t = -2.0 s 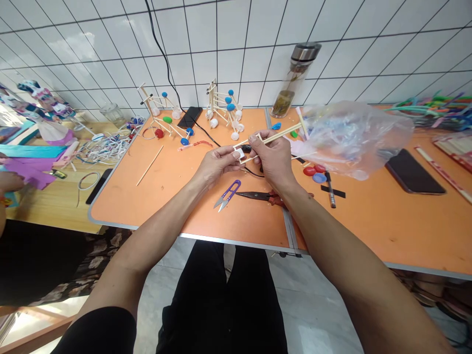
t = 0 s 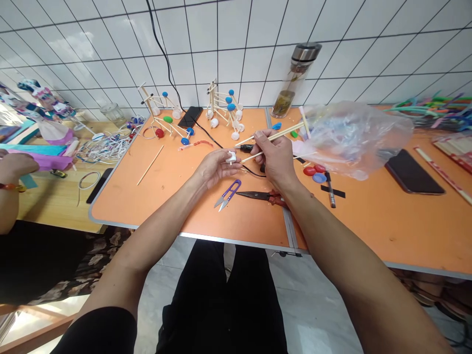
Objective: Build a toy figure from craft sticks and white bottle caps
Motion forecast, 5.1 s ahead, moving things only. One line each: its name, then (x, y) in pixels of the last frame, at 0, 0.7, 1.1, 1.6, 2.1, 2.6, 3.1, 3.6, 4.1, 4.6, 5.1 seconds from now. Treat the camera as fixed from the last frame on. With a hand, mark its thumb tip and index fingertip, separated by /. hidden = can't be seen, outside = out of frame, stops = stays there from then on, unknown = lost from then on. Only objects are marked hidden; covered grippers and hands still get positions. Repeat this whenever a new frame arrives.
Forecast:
forked wooden stick frame: (273, 138) (254, 147) (250, 141) (227, 132) (231, 137) (211, 160) (204, 171) stops
white bottle cap wheel with axle: (232, 157) (224, 169) (224, 166) (213, 157) (217, 161) (176, 173) (182, 173) (218, 158) (223, 155) (227, 149) (228, 150)
left hand: (233, 155)/(234, 152) (245, 152)/(235, 165) (240, 154)/(234, 159) (219, 143)/(221, 146) (223, 148)/(225, 151) (176, 162)/(178, 162) (182, 161)/(185, 161) (221, 138)/(226, 150) (229, 138)/(231, 149) (230, 156)/(225, 145) (225, 152)/(224, 142)
right hand: (252, 128)/(255, 140) (231, 151)/(242, 157) (241, 137)/(241, 152) (232, 144)/(240, 150) (230, 157)/(235, 159) (227, 174)/(227, 173) (224, 162)/(223, 164) (224, 164)/(215, 155) (226, 161)/(222, 155) (229, 154)/(228, 150) (231, 155)/(229, 150)

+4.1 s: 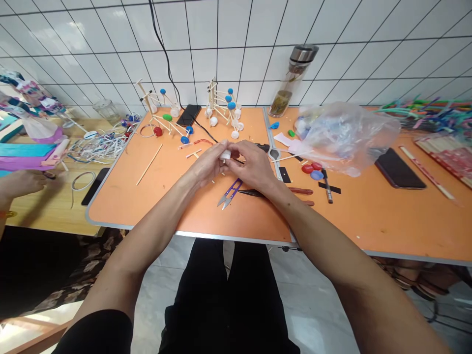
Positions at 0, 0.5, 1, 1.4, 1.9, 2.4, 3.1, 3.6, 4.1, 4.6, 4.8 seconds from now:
left hand: (232, 137)/(234, 148) (233, 155)/(229, 144) (229, 151)/(227, 141) (230, 150)/(227, 147) (229, 150)/(226, 146) (232, 151)/(228, 148) (231, 149)/(229, 145) (228, 148)/(226, 145) (228, 148)/(227, 145) stops
right hand: (229, 160)/(224, 154) (232, 153)/(231, 149) (234, 154)/(232, 149) (233, 157)/(229, 151) (231, 159)/(228, 148) (232, 158)/(228, 152) (232, 159)/(227, 147) stops

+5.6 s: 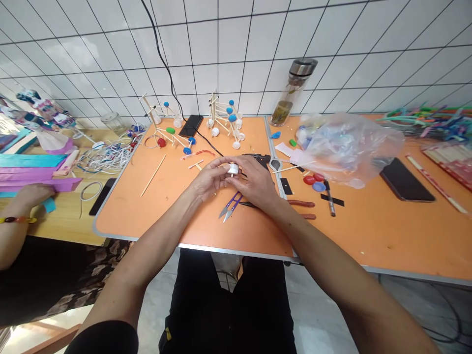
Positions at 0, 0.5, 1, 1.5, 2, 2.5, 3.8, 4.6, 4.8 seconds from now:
white bottle cap wheel with axle: (233, 169) (234, 170) (235, 170) (234, 170) (231, 169) (230, 167) (233, 169) (224, 160) (219, 155)
left hand: (234, 166)/(234, 161) (235, 166)/(234, 162) (236, 166)/(235, 163) (238, 168)/(235, 173) (239, 168)/(237, 174) (236, 165)/(234, 170) (239, 168)/(237, 173) (226, 149)/(229, 159) (220, 143)/(224, 155)
right hand: (232, 176)/(224, 162) (229, 176)/(225, 162) (229, 175)/(226, 163) (231, 172)/(227, 161) (230, 173)/(225, 161) (236, 168)/(239, 144) (233, 172)/(227, 162) (233, 171)/(232, 152) (236, 170)/(234, 150)

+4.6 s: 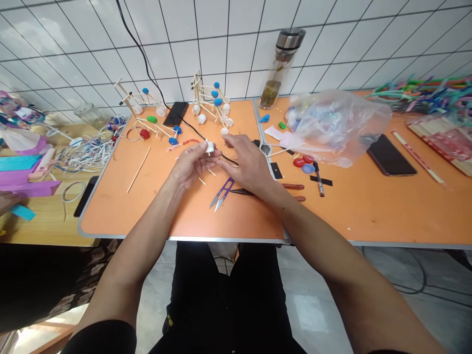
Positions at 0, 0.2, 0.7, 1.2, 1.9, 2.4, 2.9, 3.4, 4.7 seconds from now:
forked wooden stick frame: (201, 173) (201, 173) (201, 173) (201, 173) (201, 173) (201, 173) (194, 166) (191, 165) (187, 155)
white bottle cap wheel with axle: (210, 148) (205, 143) (217, 153) (220, 158) (223, 153) (223, 155) (222, 161) (222, 166) (221, 171)
left hand: (211, 136)/(215, 147) (204, 130)/(211, 143) (220, 145)/(220, 154) (224, 149)/(223, 160) (207, 136)/(206, 145) (183, 150)/(184, 151) (177, 158)/(182, 159) (181, 152)/(179, 149) (177, 137)/(172, 136)
right hand: (221, 159)/(218, 138) (224, 158)/(219, 136) (222, 161)/(214, 148) (220, 163)/(210, 150) (224, 160)/(214, 146) (225, 161)/(216, 148) (222, 166)/(216, 155) (223, 168)/(219, 159) (218, 176)/(214, 164)

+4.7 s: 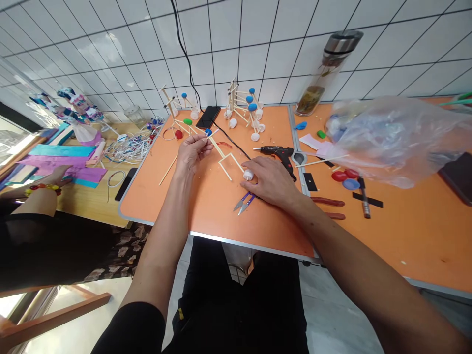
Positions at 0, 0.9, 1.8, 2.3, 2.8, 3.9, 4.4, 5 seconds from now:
forked wooden stick frame: (222, 155) (235, 158) (248, 153) (238, 153) (236, 152) (218, 149) stops
left hand: (209, 138)/(205, 137) (224, 142)/(219, 141) (241, 140)/(235, 148) (249, 152)/(242, 152) (243, 148)/(242, 150) (223, 146)/(225, 145) (224, 147)/(225, 145) (227, 148)/(227, 146)
right hand: (245, 179)/(242, 167) (243, 169)/(245, 170) (250, 164)/(251, 167) (246, 169)/(245, 166) (257, 157)/(253, 158) (249, 177)/(247, 168) (247, 179)/(246, 172) (247, 171)/(247, 155)

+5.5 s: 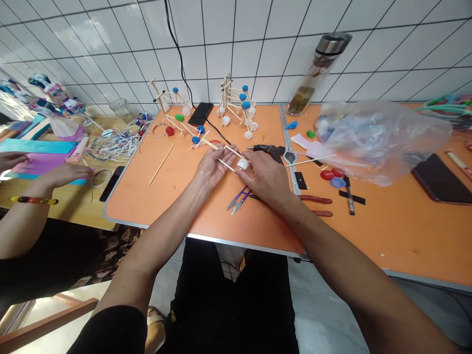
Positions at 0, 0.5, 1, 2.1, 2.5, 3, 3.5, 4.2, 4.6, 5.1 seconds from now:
white bottle cap wheel with axle: (243, 163) (243, 162) (243, 160) (242, 161) (235, 160) (236, 159) (254, 159) (247, 165) (249, 160) (248, 158)
left hand: (224, 147)/(224, 145) (224, 145)/(226, 142) (225, 143)/(228, 135) (230, 149)/(236, 147) (228, 149)/(233, 148) (228, 146)/(235, 145) (228, 144)/(236, 140) (216, 140)/(224, 134) (220, 140)/(229, 135) (225, 141)/(232, 139)
right hand: (239, 168)/(240, 155) (241, 165)/(240, 157) (239, 165)/(238, 155) (239, 166)/(240, 153) (238, 166)/(240, 153) (234, 155)/(240, 159) (235, 155)/(241, 156) (244, 161)/(243, 155) (238, 156)/(241, 157) (242, 158)/(243, 150)

